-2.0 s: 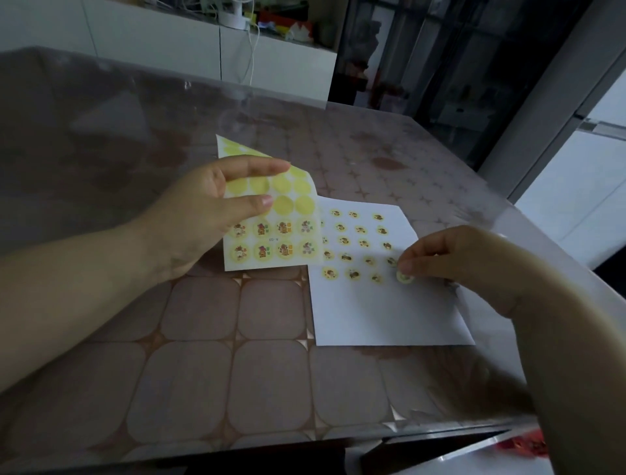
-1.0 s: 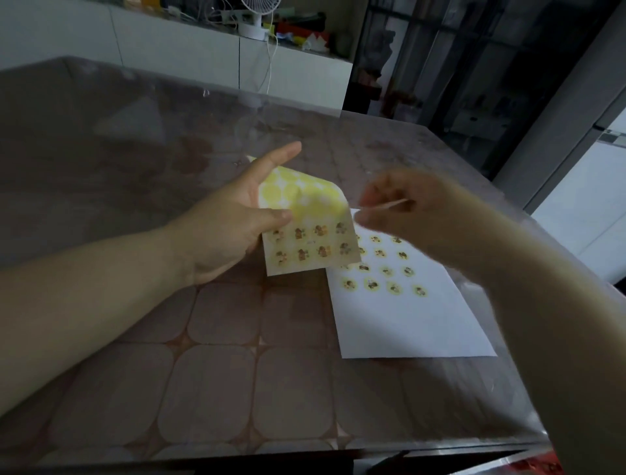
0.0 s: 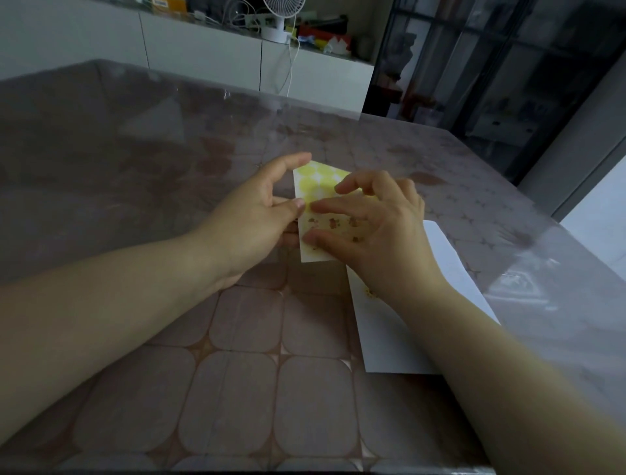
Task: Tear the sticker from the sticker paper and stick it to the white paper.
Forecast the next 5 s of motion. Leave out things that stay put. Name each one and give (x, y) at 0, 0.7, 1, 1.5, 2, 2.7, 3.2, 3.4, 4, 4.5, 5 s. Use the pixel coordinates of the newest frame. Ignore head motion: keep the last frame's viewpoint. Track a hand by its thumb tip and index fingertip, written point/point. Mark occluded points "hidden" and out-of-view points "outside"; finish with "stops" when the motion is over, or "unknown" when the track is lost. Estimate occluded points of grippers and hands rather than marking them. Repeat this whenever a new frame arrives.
yellow sticker backing sheet: (333, 208) (339, 210) (337, 205) (337, 210) (338, 218) (330, 212) (334, 211) (331, 205) (328, 188) (326, 197) (317, 193)
round yellow cartoon sticker: (313, 222) (320, 218) (322, 211) (320, 217) (338, 210) (374, 313) stops
round yellow cartoon sticker: (335, 223) (335, 223) (335, 223) (335, 223) (335, 223) (335, 223) (335, 223) (335, 223) (335, 223) (332, 207) (331, 204)
left hand: (305, 199)/(319, 154) (315, 205)/(327, 143) (321, 199)/(323, 134) (311, 205)/(335, 170) (312, 213)/(330, 173) (303, 200)/(317, 156) (305, 197)/(311, 143) (303, 193)/(316, 138) (317, 222)/(338, 175) (323, 219)/(353, 181) (325, 199)/(354, 177)
right hand: (307, 225)/(310, 199) (321, 203)/(322, 197) (318, 206)/(322, 197) (316, 213)/(315, 206) (333, 206)/(338, 211) (360, 302)/(365, 304) (356, 285)/(380, 258) (335, 199)/(358, 191) (327, 207)/(331, 181) (327, 206)/(333, 189) (326, 204)/(336, 185)

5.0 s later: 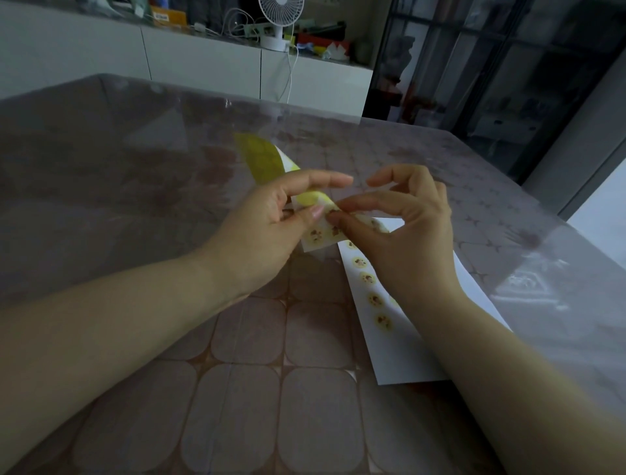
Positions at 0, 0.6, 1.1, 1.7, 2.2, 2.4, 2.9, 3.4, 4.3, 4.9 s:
yellow sticker backing sheet: (318, 201) (326, 214) (325, 222) (328, 226) (325, 206) (322, 204) (316, 206) (317, 208) (324, 222) (328, 228)
round yellow cartoon sticker: (333, 213) (330, 223) (413, 297) (406, 324) stops
round yellow cartoon sticker: (350, 218) (350, 218) (350, 218) (350, 218) (350, 218) (350, 218) (338, 215) (336, 217) (451, 314) (434, 325)
left hand: (327, 207)/(355, 184) (319, 214)/(344, 187) (313, 219)/(340, 179) (317, 218)/(342, 176) (310, 207)/(343, 172) (339, 216)/(340, 167) (336, 214)/(342, 156) (332, 208)/(341, 165) (338, 225)/(341, 163) (328, 229)/(341, 161)
right hand: (328, 211)/(337, 192) (324, 220)/(329, 215) (403, 285)/(405, 293) (390, 314)/(401, 310) (343, 218)/(370, 211) (340, 225)/(352, 209) (331, 221)/(342, 201) (328, 216)/(334, 197) (449, 313)/(432, 300) (417, 320)/(432, 302)

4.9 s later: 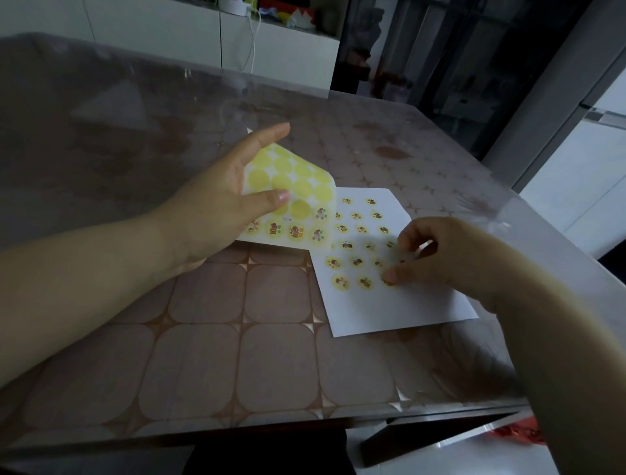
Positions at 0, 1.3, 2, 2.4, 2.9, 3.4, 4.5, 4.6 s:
yellow sticker backing sheet: (289, 193) (280, 188) (275, 184) (273, 187) (280, 181) (281, 183) (292, 169) (295, 169)
round yellow cartoon sticker: (321, 214) (318, 186) (313, 183) (314, 188) (419, 257) (419, 278) hidden hidden
left hand: (288, 194)/(298, 124) (296, 191)/(309, 168) (306, 183)/(310, 167) (298, 185)/(302, 166) (287, 183)/(304, 141) (276, 187)/(295, 124) (276, 189)/(290, 120) (278, 195)/(300, 124)
right hand: (375, 278)/(389, 261) (316, 195)/(317, 173) (310, 193)/(312, 175) (307, 191)/(309, 184) (424, 259)/(404, 253) (409, 270)/(407, 268) (273, 208)/(283, 178) (278, 204)/(286, 171)

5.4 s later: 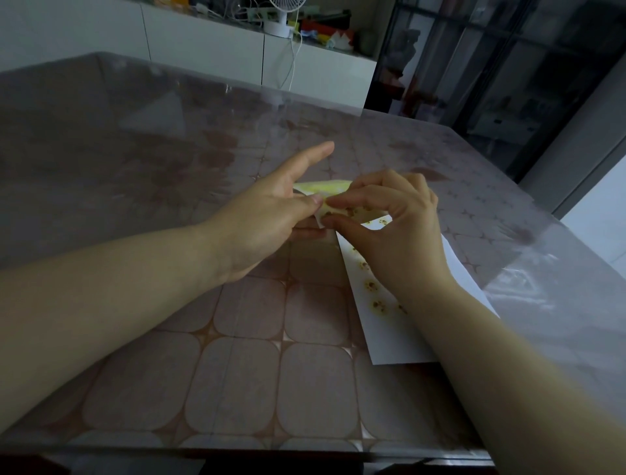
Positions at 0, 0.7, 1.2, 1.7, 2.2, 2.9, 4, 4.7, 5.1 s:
round yellow cartoon sticker: (328, 214) (324, 216) (405, 322) (382, 333) (388, 336) stops
round yellow cartoon sticker: (343, 216) (343, 216) (343, 216) (343, 216) (343, 216) (340, 215) (412, 336) stops
round yellow cartoon sticker: (361, 215) (361, 215) (361, 215) (361, 215) (361, 215) (361, 215) (361, 215) (351, 211) (346, 209)
left hand: (324, 196)/(347, 143) (318, 196)/(339, 146) (312, 197)/(331, 142) (312, 198)/(332, 145) (316, 202)/(344, 153) (339, 198)/(358, 177) (331, 212)/(356, 157) (344, 211)/(356, 153) (350, 211)/(348, 159)
right hand: (320, 211)/(324, 196) (320, 211)/(322, 204) (385, 313)/(387, 311) (363, 324)/(373, 300) (337, 218)/(347, 197) (332, 210)/(340, 198) (395, 328)/(402, 321) (342, 217)/(353, 197) (343, 205)/(346, 191)

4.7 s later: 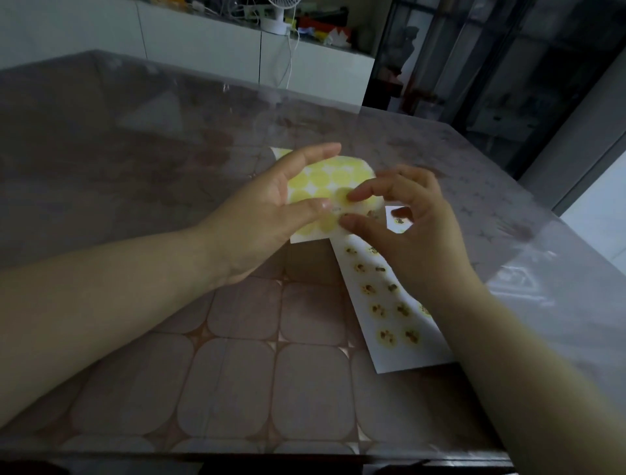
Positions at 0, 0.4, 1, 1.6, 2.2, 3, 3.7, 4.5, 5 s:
yellow sticker backing sheet: (328, 192) (328, 194) (317, 201) (325, 202) (322, 192) (320, 194) (323, 197) (303, 192) (284, 229)
round yellow cartoon sticker: (348, 211) (343, 208) (411, 225) (440, 335) stops
round yellow cartoon sticker: (374, 214) (374, 214) (374, 214) (374, 214) (374, 214) (371, 205) (366, 208) (494, 330) (478, 336)
left hand: (341, 210)/(353, 150) (348, 209)/(346, 156) (343, 214)/(343, 153) (342, 211)/(353, 150) (343, 206)/(347, 148) (342, 208)/(353, 156) (332, 207)/(346, 158) (297, 176)/(326, 165) (278, 216)/(301, 182)
right hand: (339, 215)/(350, 195) (340, 203)/(343, 189) (403, 225)/(396, 222) (420, 335)/(429, 322) (353, 220)/(358, 190) (358, 216)/(366, 197) (359, 219)/(363, 208) (467, 315)/(467, 314) (450, 322)/(459, 323)

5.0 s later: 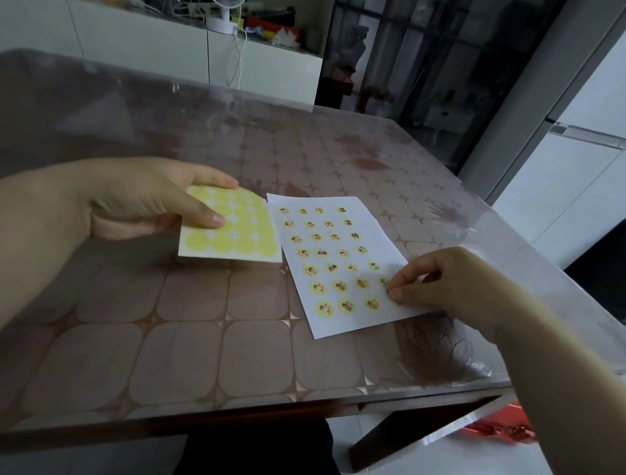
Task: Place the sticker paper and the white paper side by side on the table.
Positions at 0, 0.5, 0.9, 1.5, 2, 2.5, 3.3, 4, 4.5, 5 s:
yellow sticker backing sheet: (230, 221) (234, 249) (233, 255) stops
left hand: (224, 210)/(241, 178) (213, 235)/(218, 230) (247, 253)/(269, 209) unknown
right hand: (381, 291)/(387, 290) (394, 286)/(399, 280) (371, 299)/(358, 259) (349, 288)/(354, 239) (448, 202)/(436, 192) (386, 197)/(366, 189) (313, 193)/(294, 186) (310, 192)/(333, 153) (325, 202)/(348, 162) (342, 206)/(369, 168)

